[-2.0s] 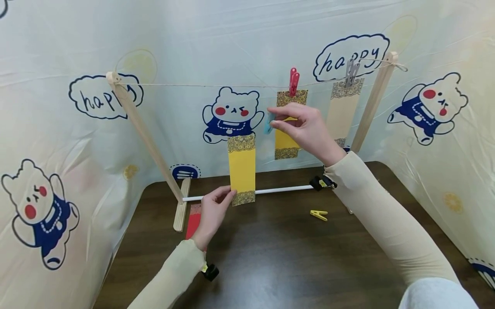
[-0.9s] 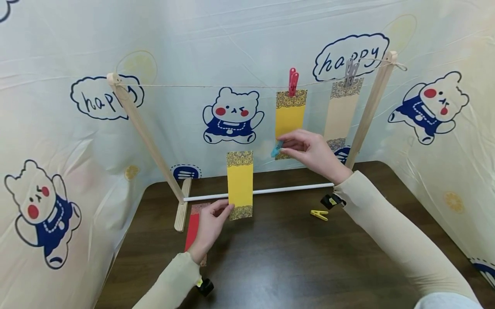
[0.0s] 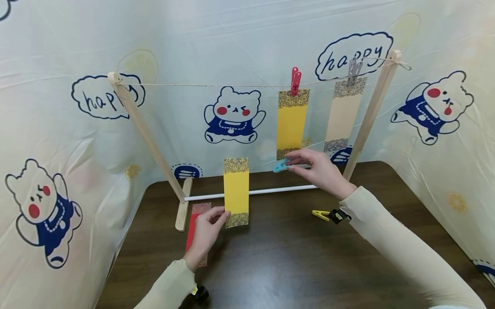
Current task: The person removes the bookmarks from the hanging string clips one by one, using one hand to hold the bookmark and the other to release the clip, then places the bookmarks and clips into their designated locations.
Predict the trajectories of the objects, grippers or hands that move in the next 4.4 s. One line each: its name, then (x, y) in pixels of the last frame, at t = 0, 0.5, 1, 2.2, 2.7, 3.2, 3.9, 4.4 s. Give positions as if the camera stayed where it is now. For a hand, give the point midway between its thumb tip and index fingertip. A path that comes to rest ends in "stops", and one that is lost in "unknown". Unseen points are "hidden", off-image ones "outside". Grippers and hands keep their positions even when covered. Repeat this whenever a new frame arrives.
yellow bookmark with patterned ends: (237, 192) (235, 198) (231, 203) (221, 216) (216, 226) (211, 230) stops
blue clothespin: (281, 167) (284, 178) (286, 188) (293, 199) (295, 201) (294, 203) (295, 206) (296, 208)
left hand: (223, 212) (220, 218) (215, 225) (201, 237) (195, 244) (189, 247) stops
right hand: (279, 163) (283, 177) (285, 185) (293, 199) (294, 201) (294, 203) (294, 207) (296, 209)

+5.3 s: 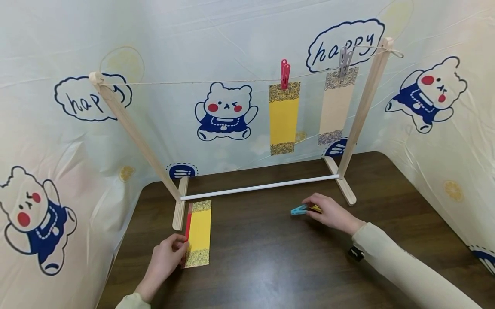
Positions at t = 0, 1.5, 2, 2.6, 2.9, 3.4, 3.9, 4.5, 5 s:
blue clothespin: (299, 210) (310, 217) stops
left hand: (180, 244) (197, 223) (202, 220) (211, 213) (219, 209) (230, 201) (239, 189) (245, 175) (249, 162)
right hand: (299, 210) (310, 221) (307, 215) (303, 195) (303, 188) (305, 176) (304, 161) (303, 137) (302, 118)

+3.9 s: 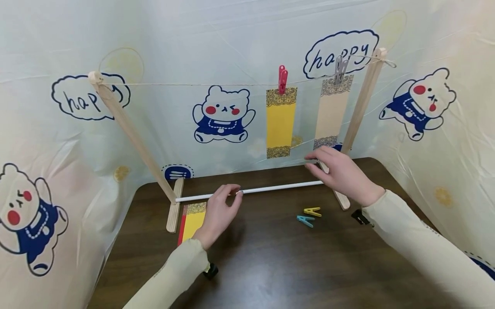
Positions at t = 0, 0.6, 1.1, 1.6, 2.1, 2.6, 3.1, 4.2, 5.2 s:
left hand: (234, 191) (241, 178) (245, 164) (251, 151) (257, 143) (260, 138) (263, 137) stops
right hand: (300, 165) (300, 141) (299, 123) (293, 99) (286, 76) (279, 68) (277, 66) (273, 70) (272, 63)

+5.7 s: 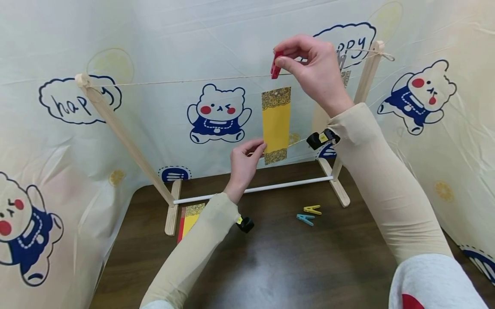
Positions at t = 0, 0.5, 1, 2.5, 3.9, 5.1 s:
yellow bookmark with patterned ends: (276, 126) (270, 133) (266, 140) (257, 159) (255, 183) (240, 203)
red clothespin: (276, 65) (283, 68) (289, 75) (290, 118) (290, 151) (290, 178)
left hand: (260, 142) (254, 149) (250, 155) (242, 176) (238, 198) (224, 218)
right hand: (269, 54) (278, 57) (285, 67) (285, 114) (284, 149) (286, 179)

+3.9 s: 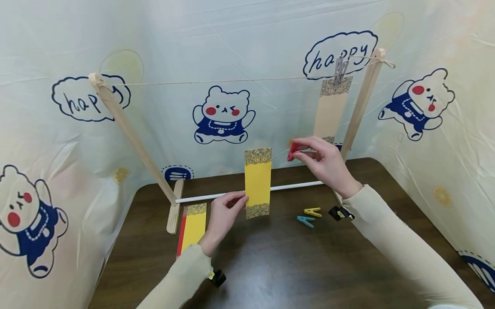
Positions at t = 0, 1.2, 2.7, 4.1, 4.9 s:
yellow bookmark with patterned ends: (258, 183) (243, 202) (218, 220) (202, 231) (199, 233)
red clothespin: (293, 152) (292, 179) (297, 212) (298, 219) (300, 222)
left hand: (241, 197) (227, 217) (200, 231) (183, 239) (180, 242)
right hand: (287, 151) (288, 180) (295, 213) (296, 219) (298, 220)

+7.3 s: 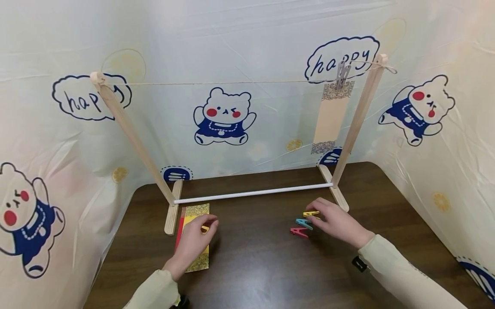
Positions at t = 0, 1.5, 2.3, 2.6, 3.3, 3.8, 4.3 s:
left hand: (211, 222) (243, 201) (254, 183) (259, 175) (274, 165) (286, 155) (296, 143)
right hand: (301, 216) (319, 179) (332, 156) (335, 146) (339, 123) (345, 96) (347, 73)

